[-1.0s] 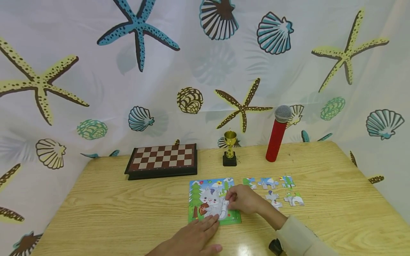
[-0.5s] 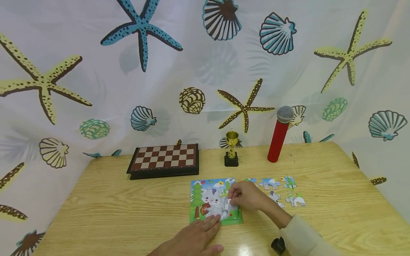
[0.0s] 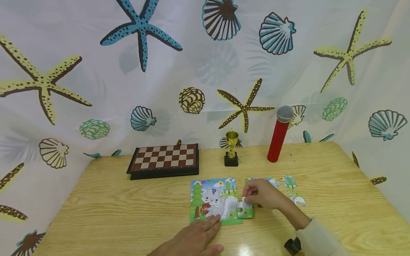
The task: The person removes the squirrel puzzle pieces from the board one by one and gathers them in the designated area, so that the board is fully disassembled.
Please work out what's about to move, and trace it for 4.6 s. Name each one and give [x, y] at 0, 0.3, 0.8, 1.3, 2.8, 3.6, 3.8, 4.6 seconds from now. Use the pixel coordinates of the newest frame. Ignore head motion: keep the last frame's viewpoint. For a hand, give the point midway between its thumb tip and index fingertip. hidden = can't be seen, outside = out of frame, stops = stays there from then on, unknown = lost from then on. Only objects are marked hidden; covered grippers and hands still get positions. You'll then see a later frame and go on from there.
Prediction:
green corner puzzle piece with white squirrel tail: [245, 210] [263, 212] [290, 220] [304, 220] stops
right hand: [230, 192] [246, 193] [267, 199] [278, 200] [226, 198] [210, 203] [210, 201] [216, 196]

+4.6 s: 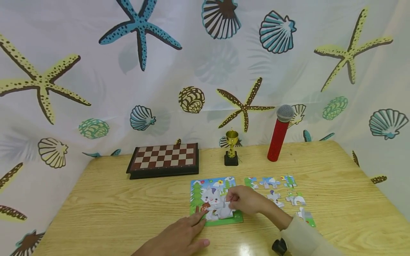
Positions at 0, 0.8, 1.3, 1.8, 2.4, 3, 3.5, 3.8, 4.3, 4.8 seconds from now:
puzzle piece with gray-white squirrel body: [224, 212] [264, 215] [280, 221] stops
right hand: [216, 196] [251, 200] [264, 204] [268, 205] [251, 200] [212, 196] [194, 199] [191, 199] stops

